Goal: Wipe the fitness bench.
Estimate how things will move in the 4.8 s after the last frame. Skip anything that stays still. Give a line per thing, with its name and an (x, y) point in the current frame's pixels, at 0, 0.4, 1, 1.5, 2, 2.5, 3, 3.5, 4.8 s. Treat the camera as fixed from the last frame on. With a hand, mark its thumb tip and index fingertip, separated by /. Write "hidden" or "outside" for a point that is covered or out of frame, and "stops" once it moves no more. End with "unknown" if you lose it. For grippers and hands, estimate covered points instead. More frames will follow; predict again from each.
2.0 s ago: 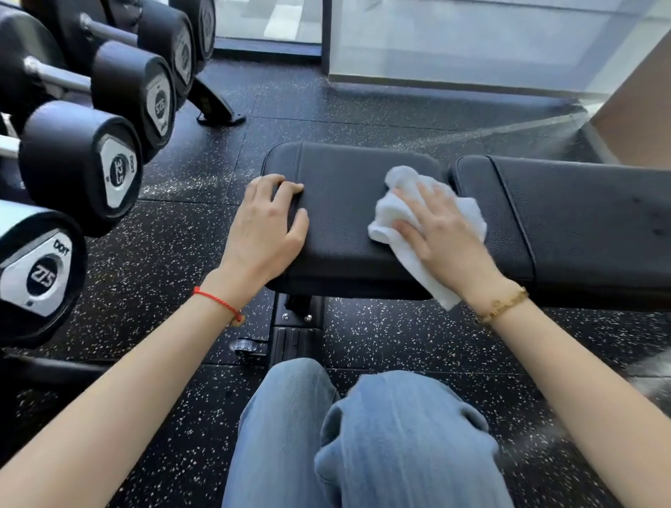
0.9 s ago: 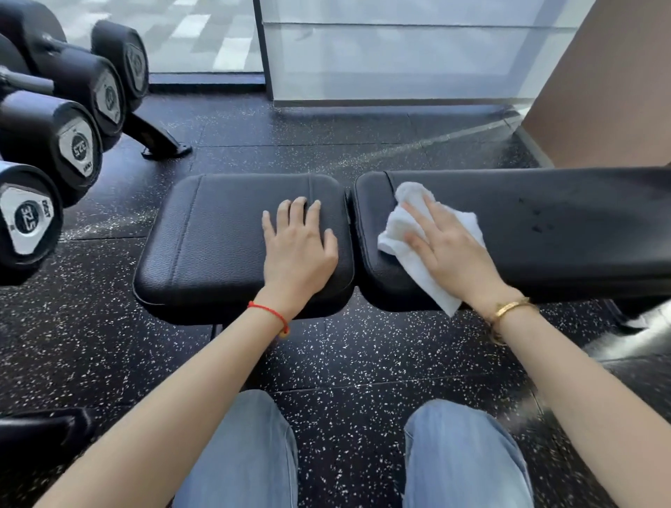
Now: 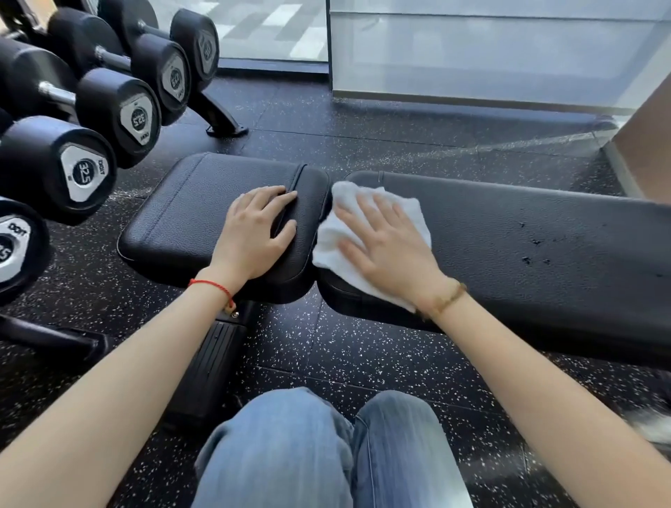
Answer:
white cleaning cloth: (371, 237) (383, 209) (383, 221) (418, 223) (441, 252) (395, 280) (405, 279) (402, 280) (501, 221)
left hand: (293, 221)/(293, 194) (293, 223)/(293, 194) (310, 217)/(312, 192) (321, 229)/(324, 204) (319, 231)/(325, 207) (313, 228)/(323, 206) (314, 227)/(325, 207) (316, 227)/(326, 206) (381, 221)/(380, 200)
right hand: (344, 240)/(341, 206) (354, 205)/(358, 174) (357, 221)/(359, 186) (389, 220)/(393, 187) (409, 253)/(405, 214) (368, 300)/(362, 263) (369, 308)/(375, 258) (363, 310)/(373, 255) (474, 210)/(499, 177)

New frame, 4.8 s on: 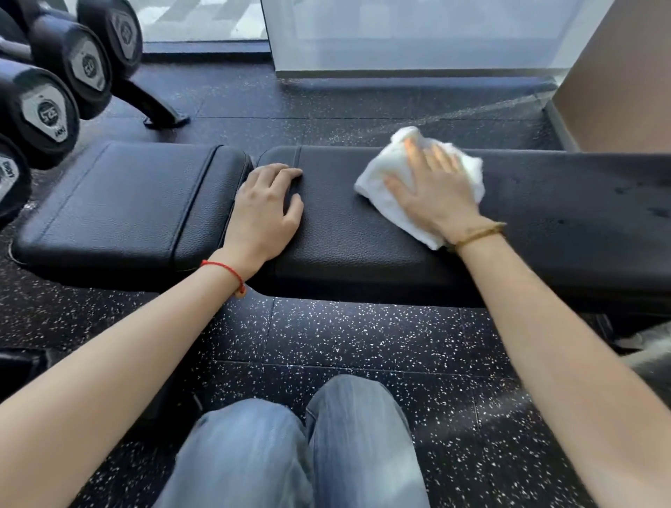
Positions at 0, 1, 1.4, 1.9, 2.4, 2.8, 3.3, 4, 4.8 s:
white cleaning cloth: (419, 183) (430, 264) (389, 260) (403, 247) (432, 237) (502, 179) (527, 208) (503, 262) (503, 255)
left hand: (296, 194)/(296, 172) (294, 196)/(293, 172) (294, 194)/(295, 170) (295, 194)/(294, 169) (308, 198)/(302, 173) (381, 201)/(375, 176) (386, 204)/(376, 178) (375, 199)/(370, 171) (376, 199)/(372, 171)
right hand: (390, 174)/(414, 138) (389, 288)/(403, 230) (350, 286)/(364, 227) (368, 258)/(385, 206) (403, 238)/(406, 193) (479, 172)/(482, 142) (499, 213)/(487, 170) (476, 291)/(473, 246) (462, 295)/(476, 218)

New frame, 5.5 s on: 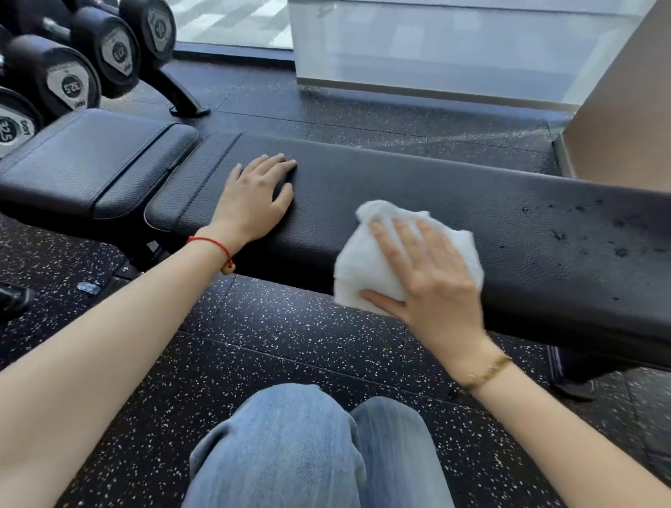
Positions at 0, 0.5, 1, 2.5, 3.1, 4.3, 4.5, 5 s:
white cleaning cloth: (406, 256) (430, 236) (456, 220) (416, 269) (439, 270) (504, 273) (558, 245) (506, 280)
left hand: (288, 185)/(293, 159) (341, 192)/(341, 165) (362, 200)/(358, 172) (362, 201)/(359, 172) (360, 200)/(357, 170) (363, 201)/(358, 174) (364, 202)/(359, 175) (415, 195)/(416, 173)
right hand: (365, 284)/(386, 222) (399, 231)/(406, 188) (428, 217)/(429, 176) (370, 291)/(394, 231) (393, 291)/(421, 231) (473, 268)/(484, 222) (528, 229)/(551, 197) (477, 272)/(497, 226)

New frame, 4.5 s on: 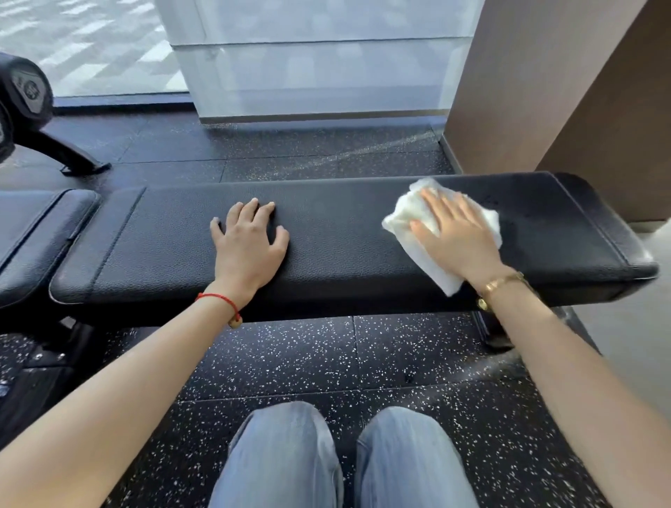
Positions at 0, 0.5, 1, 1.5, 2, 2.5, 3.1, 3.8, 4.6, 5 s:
white cleaning cloth: (441, 228) (407, 266) (458, 210) (513, 197) (553, 238) (596, 252) (594, 280) (530, 272) (561, 276) (529, 276)
left hand: (279, 227)/(269, 203) (320, 213)/(318, 193) (400, 227)/(387, 205) (403, 230)/(392, 207) (401, 230)/(392, 206) (436, 231)/(429, 202) (434, 236)/(426, 210) stops
right hand: (417, 221)/(428, 192) (384, 265)/(391, 224) (432, 203)/(437, 183) (493, 188)/(490, 175) (533, 233)/(526, 199) (576, 248)/(568, 215) (564, 309)/(562, 259) (500, 301)/(507, 243) (525, 309)/(550, 247) (497, 299)/(513, 251)

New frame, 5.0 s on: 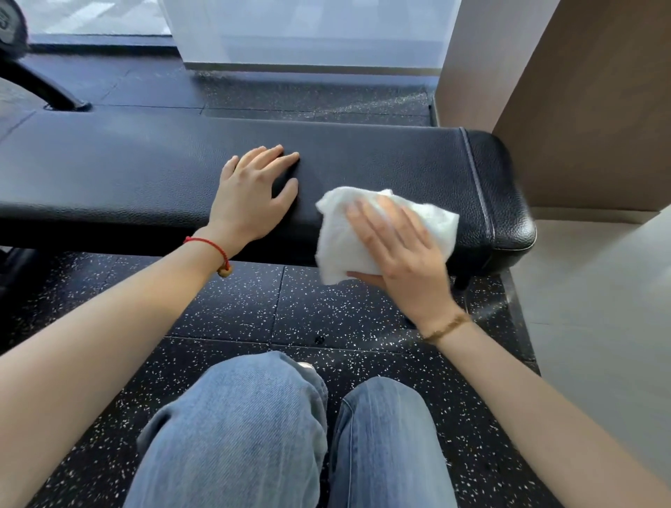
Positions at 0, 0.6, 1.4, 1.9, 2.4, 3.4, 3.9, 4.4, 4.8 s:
white cleaning cloth: (383, 233) (458, 225) (459, 160) (421, 163) (449, 209) (472, 243) (443, 241) (375, 229) (397, 164)
left hand: (291, 178)/(294, 150) (298, 177)/(295, 153) (300, 179)/(295, 155) (299, 179)/(294, 154) (300, 179)/(294, 155) (298, 178)/(295, 152) (297, 178)/(295, 151) (297, 178)/(295, 150) (273, 174)/(263, 149)
right hand: (351, 255)/(363, 202) (412, 236)/(452, 189) (425, 142)/(449, 121) (389, 150)/(402, 121) (417, 201)/(430, 161) (433, 267)/(457, 213) (403, 266)/(429, 207) (337, 251)/(365, 196) (368, 148)/(390, 115)

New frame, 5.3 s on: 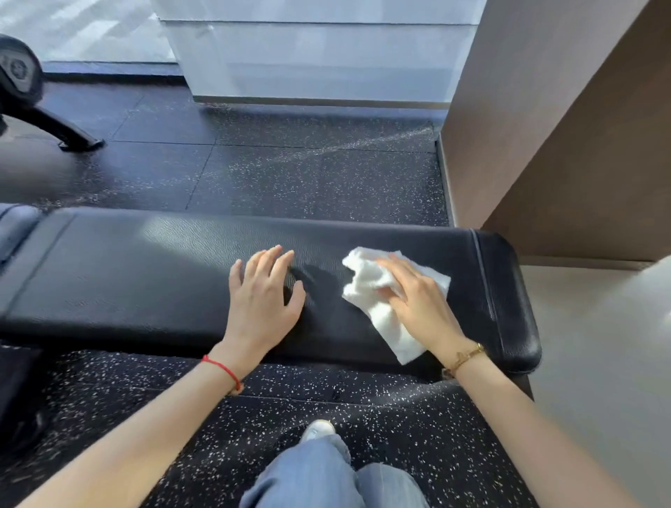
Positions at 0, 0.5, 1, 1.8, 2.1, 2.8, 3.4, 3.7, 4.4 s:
white cleaning cloth: (394, 297) outside hidden hidden outside outside outside (227, 144) (300, 230)
left hand: (297, 283)/(288, 255) outside unknown
right hand: (386, 293)/(374, 260) outside unknown

